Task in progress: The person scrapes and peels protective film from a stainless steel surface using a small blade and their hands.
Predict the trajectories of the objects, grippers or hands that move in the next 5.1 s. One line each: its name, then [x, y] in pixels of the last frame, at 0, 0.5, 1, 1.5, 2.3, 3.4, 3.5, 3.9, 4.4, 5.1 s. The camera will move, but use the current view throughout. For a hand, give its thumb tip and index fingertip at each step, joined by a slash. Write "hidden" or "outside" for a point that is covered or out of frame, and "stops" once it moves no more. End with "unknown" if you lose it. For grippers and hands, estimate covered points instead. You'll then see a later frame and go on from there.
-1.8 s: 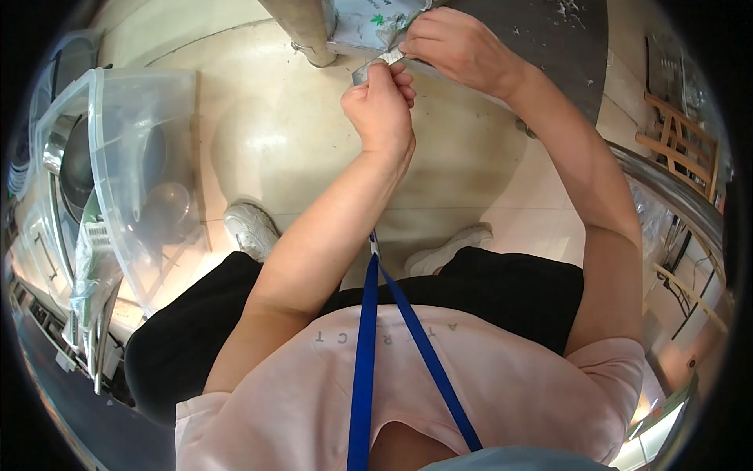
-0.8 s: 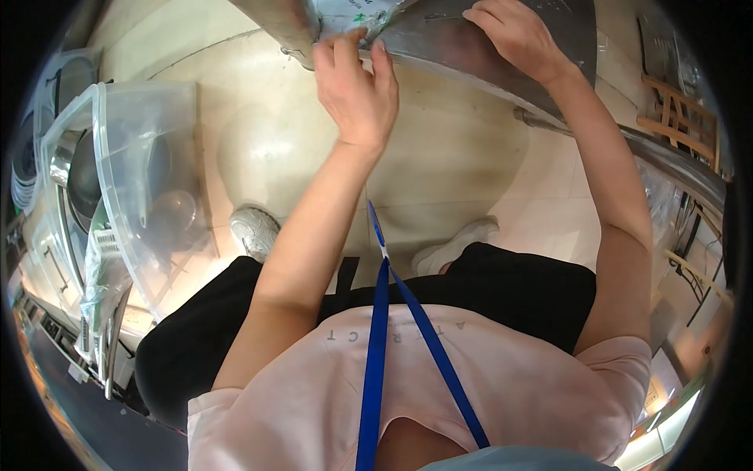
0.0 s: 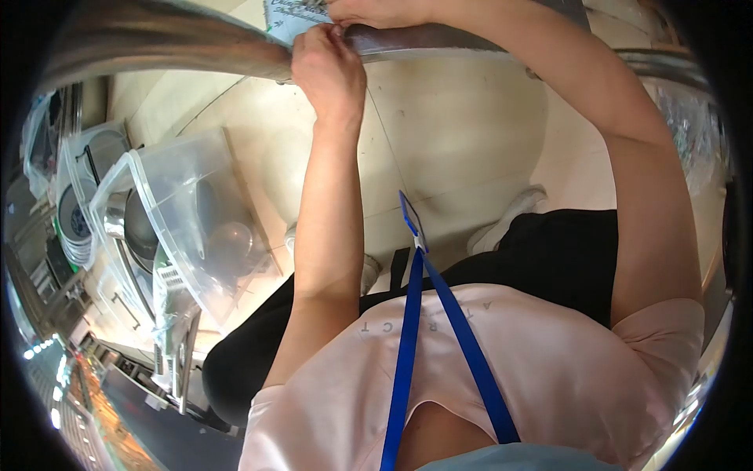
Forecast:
crumpled piece of protective film: [315, 12] outside outside outside outside outside outside outside outside outside

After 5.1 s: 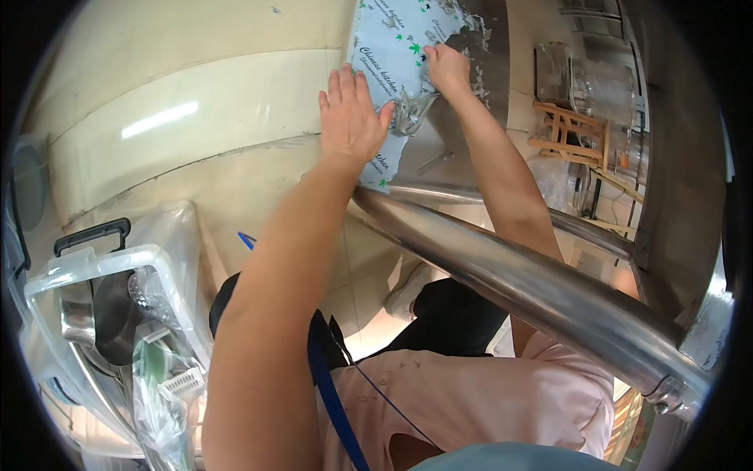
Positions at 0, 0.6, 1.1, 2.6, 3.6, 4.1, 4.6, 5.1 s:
crumpled piece of protective film: [408, 112] [409, 113] [407, 116] [407, 116] [407, 116] [392, 140] [378, 135] [375, 139]
left hand: [387, 104]/[357, 73] [388, 103]/[355, 74] [383, 102]/[354, 73] [381, 99]/[349, 75] [369, 95]/[339, 76] [371, 94]/[341, 78] [370, 101]/[375, 76] [357, 121]/[379, 113]
right hand: [428, 49]/[434, 57] [423, 49]/[427, 52] [441, 35]/[452, 51] [390, 58]/[402, 62] [389, 105]/[391, 104] [405, 114]/[425, 108] [392, 129]/[390, 128] [393, 138]/[391, 136]

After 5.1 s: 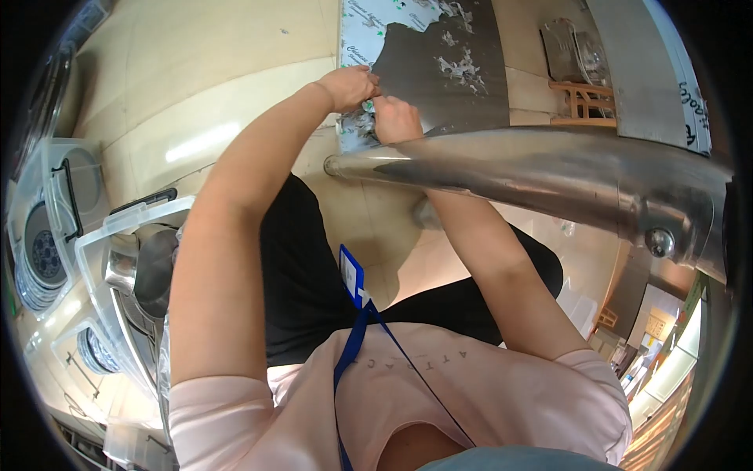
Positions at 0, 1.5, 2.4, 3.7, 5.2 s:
crumpled piece of protective film: [365, 112] [405, 101] [442, 98] [454, 51] [440, 52]
left hand: [353, 103]/[371, 95] [373, 103]/[370, 98] [413, 106]/[426, 95] [397, 154]/[417, 98] [411, 169]/[426, 112]
right hand: [379, 109]/[378, 109] [434, 128]/[423, 113] [509, 124]/[507, 112] [440, 62]/[446, 45] [439, 62]/[435, 49]

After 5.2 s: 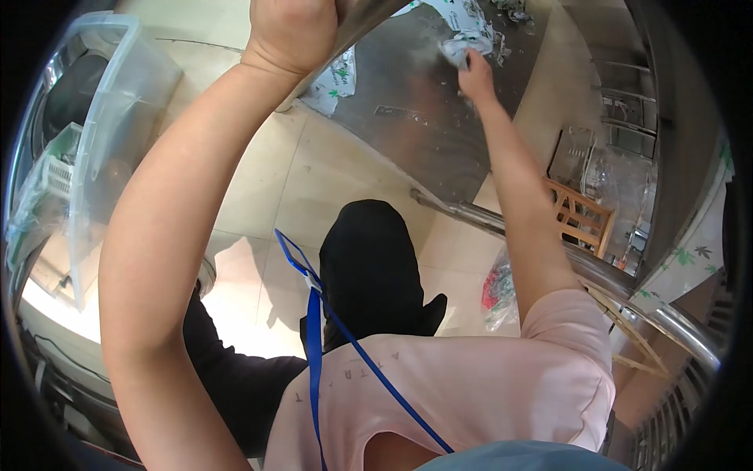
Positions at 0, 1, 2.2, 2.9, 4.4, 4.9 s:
small metal scraper blade: [400, 113] hidden hidden hidden [418, 85] [381, 113]
crumpled piece of protective film: [459, 51] [509, 93] [476, 134] [484, 171] [441, 100] [391, 125]
left hand: outside outside outside outside [393, 137]/[394, 112] [356, 126]/[357, 120]
right hand: [453, 63]/[456, 51] [508, 83]/[512, 85] [459, 152]/[462, 144] [455, 164]/[460, 157] [436, 125]/[430, 109] [393, 148]/[381, 130]

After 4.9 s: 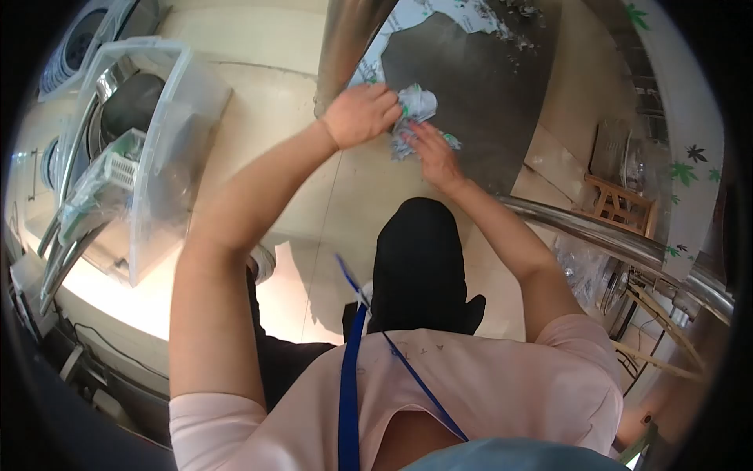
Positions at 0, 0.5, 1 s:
small metal scraper blade: [399, 108] [359, 144] [373, 161]
crumpled piece of protective film: [415, 118] [476, 48] [489, 88]
left hand: [386, 122]/[387, 117] [340, 170]/[344, 164] [349, 200]/[352, 195]
right hand: [425, 143]/[412, 128] [473, 64]/[473, 46] [382, 163]/[371, 180]

